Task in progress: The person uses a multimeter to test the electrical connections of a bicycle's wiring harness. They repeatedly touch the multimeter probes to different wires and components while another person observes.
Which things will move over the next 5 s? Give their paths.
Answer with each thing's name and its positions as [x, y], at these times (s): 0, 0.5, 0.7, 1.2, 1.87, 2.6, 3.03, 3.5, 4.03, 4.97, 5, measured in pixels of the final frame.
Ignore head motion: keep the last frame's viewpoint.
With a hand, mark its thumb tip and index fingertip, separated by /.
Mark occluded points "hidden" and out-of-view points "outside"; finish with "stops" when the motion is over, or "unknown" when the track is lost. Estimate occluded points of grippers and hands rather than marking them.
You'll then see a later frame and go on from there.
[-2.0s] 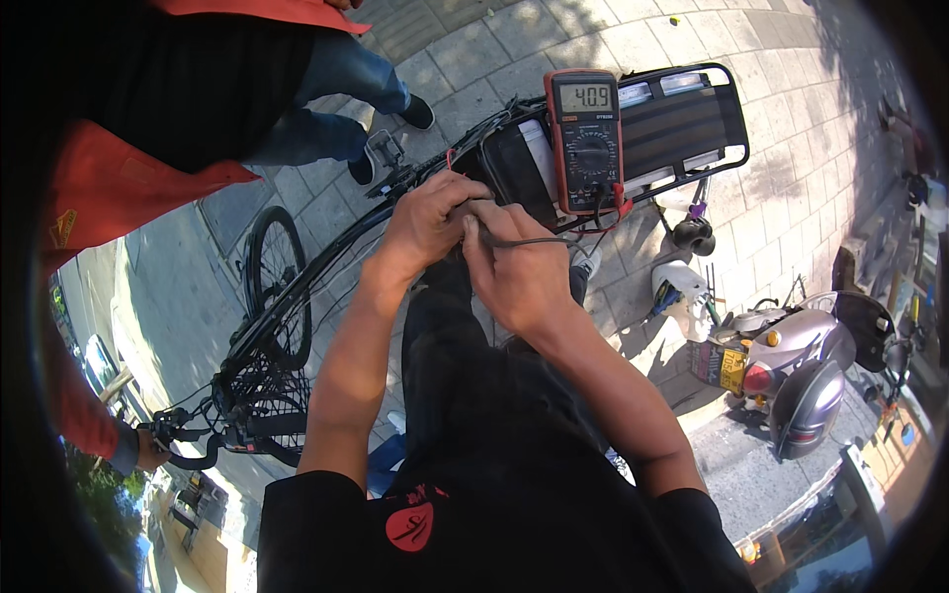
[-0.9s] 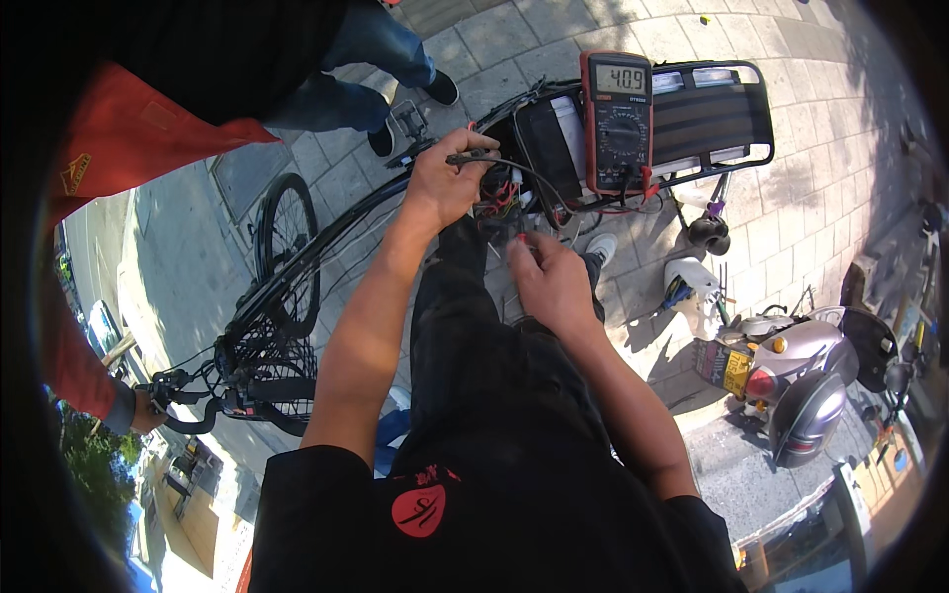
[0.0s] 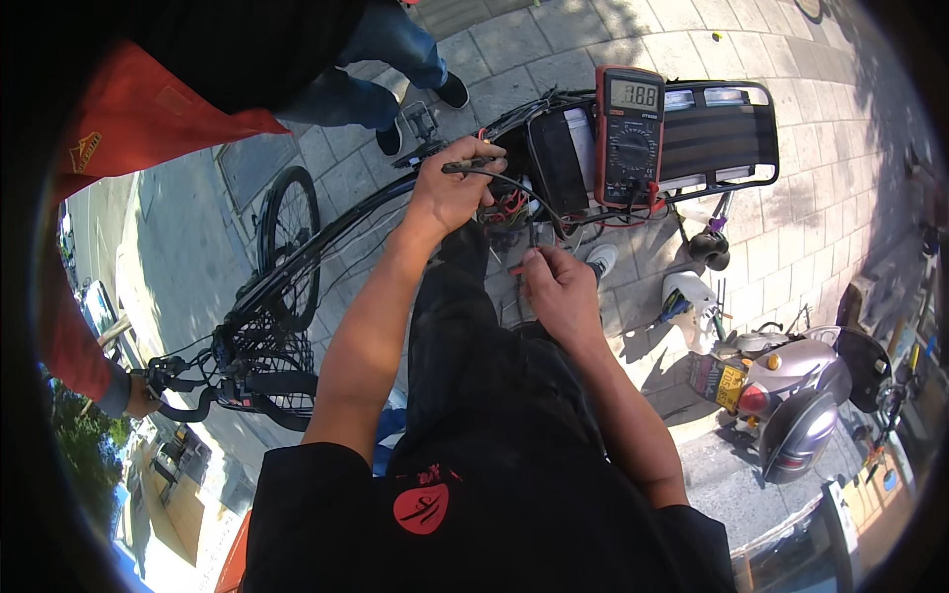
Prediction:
black multimeter probe: [464, 166] [463, 172] [462, 170] [464, 169] [455, 175] [515, 150] [506, 159] [496, 169] [472, 176] [493, 189] [493, 189]
multimeter probe with red lead: [532, 239] [531, 238] [532, 236] [531, 231] [526, 233] [557, 246] [573, 243] [549, 247] [520, 255] [529, 266] [530, 266]
wiring harness with white connectors: [504, 196] [503, 198] [504, 197] [505, 197] [503, 197] [524, 199] [540, 197] [516, 195] [509, 192] [514, 197] [516, 196]
left hand: [501, 166]/[503, 157] [501, 167]/[501, 157] [501, 168]/[501, 158] [502, 167]/[502, 157] [497, 167]/[497, 157] [527, 160]/[527, 150] [536, 154]/[532, 140] [511, 168]/[513, 151] [500, 171]/[499, 154] [503, 178]/[501, 163] [502, 178]/[501, 163]
right hand: [529, 252]/[526, 259] [529, 247]/[524, 257] [531, 245]/[523, 259] [532, 234]/[519, 257] [527, 235]/[513, 247] [563, 219]/[547, 227] [564, 215]/[552, 225] [546, 228]/[535, 239] [520, 237]/[511, 257] [528, 245]/[516, 243] [528, 246]/[516, 244]

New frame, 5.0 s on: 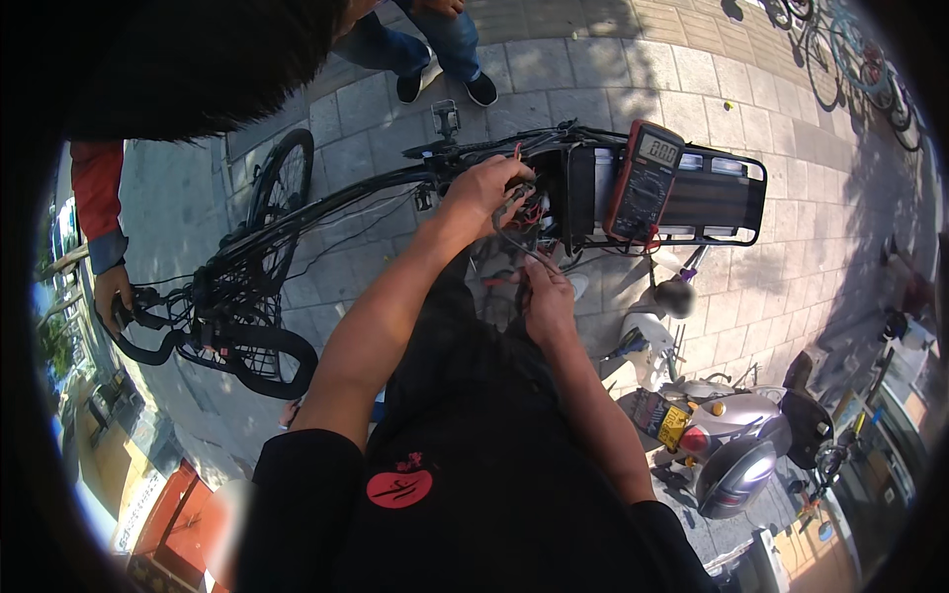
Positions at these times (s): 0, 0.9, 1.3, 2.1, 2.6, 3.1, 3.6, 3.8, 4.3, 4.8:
black multimeter probe: [512, 199] [503, 196] [478, 202] [501, 232] [508, 227] [510, 230] [507, 226] [509, 229] stops
left hand: [522, 191]/[525, 177] [509, 194]/[519, 176] [495, 198]/[497, 180] [519, 228]/[508, 217] [525, 229]/[515, 223] [523, 230]/[518, 216] [527, 223]/[519, 226] [527, 219]/[523, 223] [520, 226]/[516, 220] [516, 221]/[519, 219]

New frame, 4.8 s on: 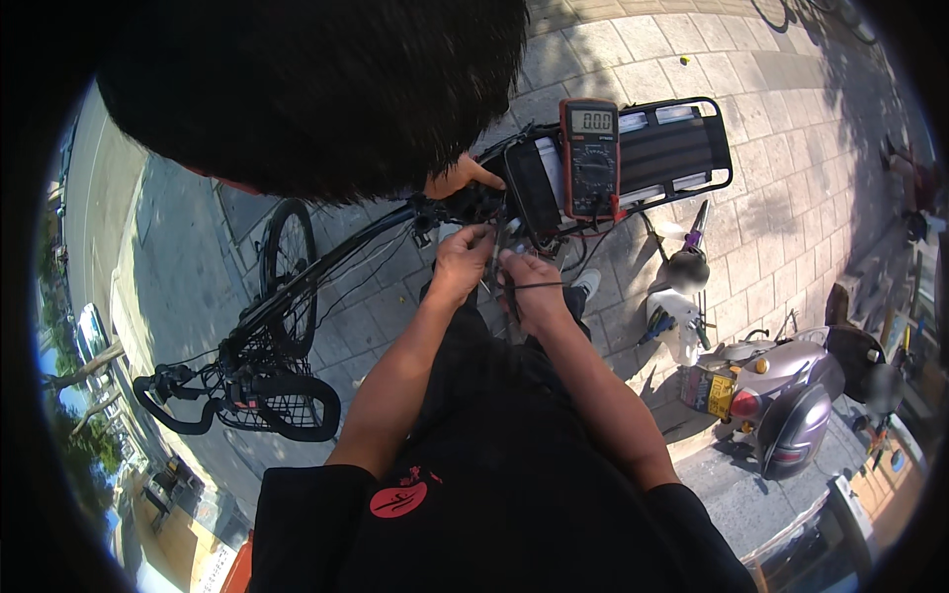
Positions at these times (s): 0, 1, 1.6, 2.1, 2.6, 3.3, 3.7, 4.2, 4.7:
multimeter probe with red lead: [506, 276] [488, 271] [480, 267] [472, 269] [496, 281] [557, 325] [530, 348] [530, 376] [509, 321]
wiring harness with white connectors: [501, 222] [497, 223] [494, 220] [492, 214] [498, 219] [493, 212] [475, 212] [466, 216] [471, 205]
left hand: [493, 232]/[496, 230] [479, 236]/[485, 230] [487, 238]/[484, 225] [483, 231]/[481, 227] [487, 231]/[487, 225] [494, 224]/[487, 214] [482, 221]/[473, 215] [470, 222]/[466, 233] [481, 213]/[472, 223]
right hand: [502, 252]/[498, 268] [496, 257]/[491, 279] [498, 254]/[489, 275] [496, 254]/[484, 274] [501, 259]/[488, 268] [586, 327]/[581, 324] [594, 339]/[580, 326] [598, 344]/[589, 340] [544, 306]/[538, 299]

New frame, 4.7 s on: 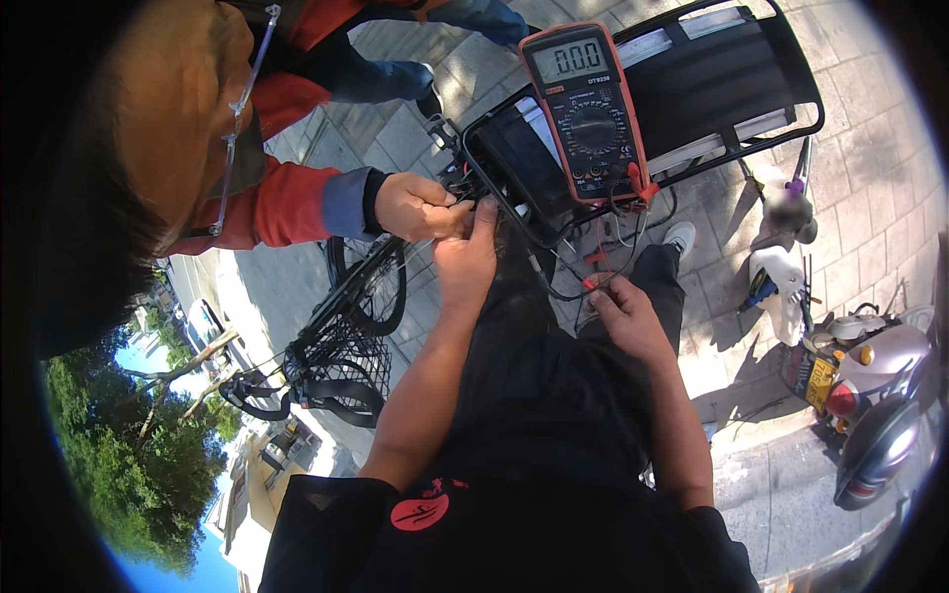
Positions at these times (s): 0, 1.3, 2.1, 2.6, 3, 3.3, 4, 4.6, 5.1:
black multimeter probe: [525, 249] [516, 243] [477, 157] [480, 140] [477, 149] [475, 164] [471, 195] [415, 270] [507, 260]
multimeter probe with red lead: [596, 285] [583, 244] [591, 260] [591, 260] [591, 260] [591, 260] [596, 269] [608, 297] [600, 289]
wiring harness with white connectors: [477, 193] [502, 177] [527, 180] [527, 180] [506, 177] [485, 183] [457, 193] [359, 193] [450, 206]
left hand: [489, 201]/[487, 210] [505, 206]/[485, 183] [514, 201]/[489, 175] [521, 202]/[509, 214] [497, 187]/[493, 211] [485, 193]/[489, 211] [487, 206]/[481, 205] [379, 230]/[371, 221] [438, 223]/[464, 239]
right hand: [592, 296]/[587, 286] [529, 274]/[530, 252] [458, 125]/[464, 133] [594, 239]/[612, 234] [610, 232]/[630, 235] [617, 271]/[621, 263] [594, 310]/[595, 304] [585, 323]/[587, 318] [598, 324]/[594, 317]

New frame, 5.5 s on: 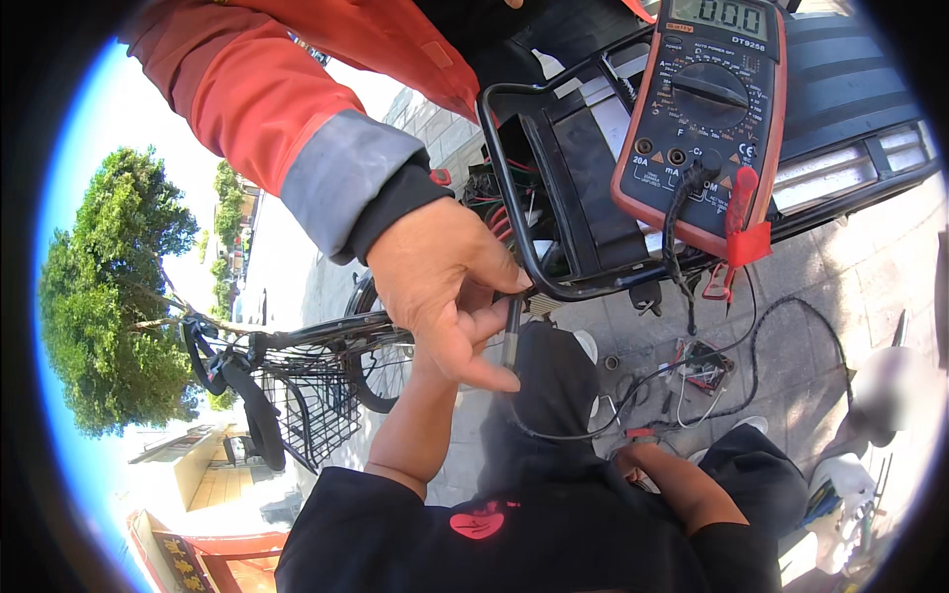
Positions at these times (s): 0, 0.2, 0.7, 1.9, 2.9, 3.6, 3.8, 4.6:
black multimeter probe: [512, 329] [554, 197] [554, 197] outside hidden [555, 82] stops
multimeter probe with red lead: [638, 436] [639, 403] [687, 356] [687, 356] [698, 340] [692, 322] [653, 386] [637, 352]
wiring harness with white connectors: [498, 237] [542, 219] [504, 209] [512, 203] [511, 194] [495, 231] stops
left hand: [517, 277]/[515, 335] [454, 259]/[464, 254] [481, 213]/[492, 220] [495, 209]/[506, 185] [489, 178]/[487, 154] [631, 403]/[626, 368] [651, 391]/[645, 356] [529, 395]/[527, 369]
right hand: [617, 486]/[618, 483] [620, 448]/[626, 445] [617, 380]/[620, 373] [657, 25]/[657, 10] [686, 308]/[701, 280] [690, 295]/[699, 295] [700, 315]/[687, 334] [634, 371]/[629, 354]

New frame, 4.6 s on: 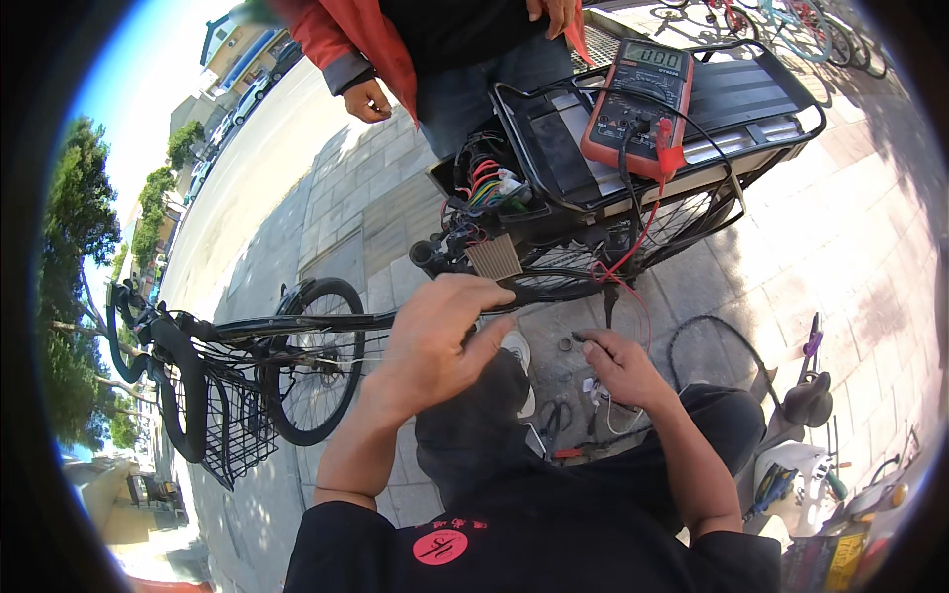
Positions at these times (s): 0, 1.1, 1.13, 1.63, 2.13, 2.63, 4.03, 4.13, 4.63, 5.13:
multimeter probe with red lead: [584, 339] hidden hidden hidden hidden [572, 310] [573, 315] [574, 313] [566, 305] [564, 297]
wiring harness with white connectors: [497, 187] [494, 197] [494, 198] [508, 208] [502, 213] [508, 195] stops
left hand: [507, 328]/[510, 299] [474, 174]/[491, 167] [475, 176]/[490, 168] [493, 192]/[476, 179] [493, 182]/[477, 185] [493, 176]/[462, 187] [493, 178]/[480, 188] [493, 176]/[480, 184] [495, 176]/[473, 191] [489, 182]/[480, 190]
right hand: [584, 351]/[578, 340] [596, 306]/[592, 292] [594, 301]/[589, 286] [581, 295]/[579, 282] [567, 292]/[562, 283] [555, 273]/[556, 276] [556, 272]/[555, 286] [564, 265]/[561, 284] [556, 261]/[553, 280] [581, 240]/[547, 250]

